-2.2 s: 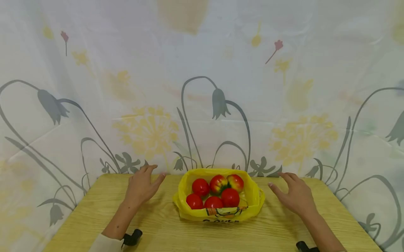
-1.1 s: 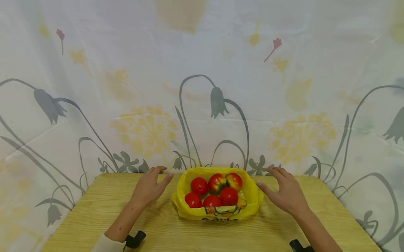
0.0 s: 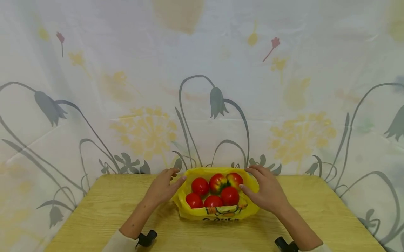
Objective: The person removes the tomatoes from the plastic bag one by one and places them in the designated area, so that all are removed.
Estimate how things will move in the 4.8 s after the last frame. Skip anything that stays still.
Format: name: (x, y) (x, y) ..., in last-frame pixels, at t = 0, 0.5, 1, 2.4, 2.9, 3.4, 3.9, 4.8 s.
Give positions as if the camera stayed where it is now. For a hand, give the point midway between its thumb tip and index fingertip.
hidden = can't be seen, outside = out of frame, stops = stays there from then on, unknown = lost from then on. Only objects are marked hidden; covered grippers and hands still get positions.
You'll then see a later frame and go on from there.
red tomato: (230, 197) (230, 197) (230, 197) (228, 195) (229, 194) (232, 191) (237, 182) (259, 164)
left hand: (185, 174) (188, 174) (193, 173) (196, 171) (192, 172) stops
right hand: (244, 178) (235, 179) (230, 181) (227, 196) (229, 196) (230, 191) (235, 181) (258, 164)

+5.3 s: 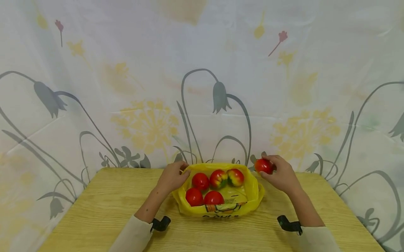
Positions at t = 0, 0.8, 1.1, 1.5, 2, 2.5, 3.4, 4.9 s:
red tomato: (264, 167) (266, 173) stops
right hand: (263, 164) (264, 171) (264, 173) (264, 173) (263, 173) (260, 166) (231, 173) (214, 200)

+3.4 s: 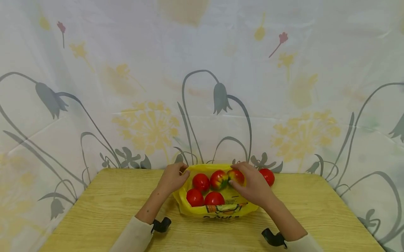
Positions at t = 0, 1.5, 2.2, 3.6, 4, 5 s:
oval red tomato: (214, 200) (213, 202) (218, 201) (229, 184) (231, 181) (252, 168)
right hand: (232, 174) (214, 200) (218, 201) (229, 184) (232, 181) (253, 168)

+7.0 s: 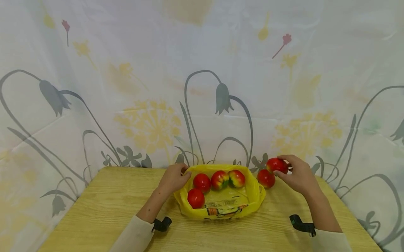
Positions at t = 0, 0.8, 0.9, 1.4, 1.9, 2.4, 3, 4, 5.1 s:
oval red tomato: (277, 167) (283, 169) (285, 170) (286, 174) (287, 177) stops
right hand: (277, 165) (283, 168) (284, 168) (286, 173) (286, 175) (286, 177) (285, 177) (280, 170) (266, 166)

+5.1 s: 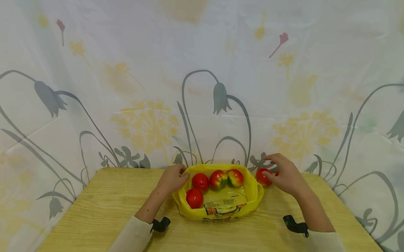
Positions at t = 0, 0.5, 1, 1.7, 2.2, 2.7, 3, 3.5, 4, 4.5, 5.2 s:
right hand: (264, 165) (255, 168) (245, 171) (235, 179) (233, 180) (231, 181) (231, 180) (232, 181) (232, 184) (232, 185) (233, 181)

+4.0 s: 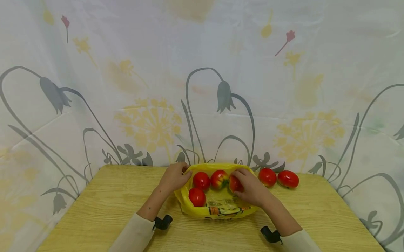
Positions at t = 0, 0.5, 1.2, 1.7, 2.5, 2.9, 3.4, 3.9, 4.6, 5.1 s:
red and yellow tomato with green stem: (236, 182) (236, 183) (239, 180) (242, 176) (251, 172) (254, 170) (261, 168) (268, 169) (282, 167) (292, 168)
right hand: (234, 183) (234, 184) (236, 181) (240, 177) (247, 172) (251, 170) (258, 168) (265, 167) (278, 165) (289, 166)

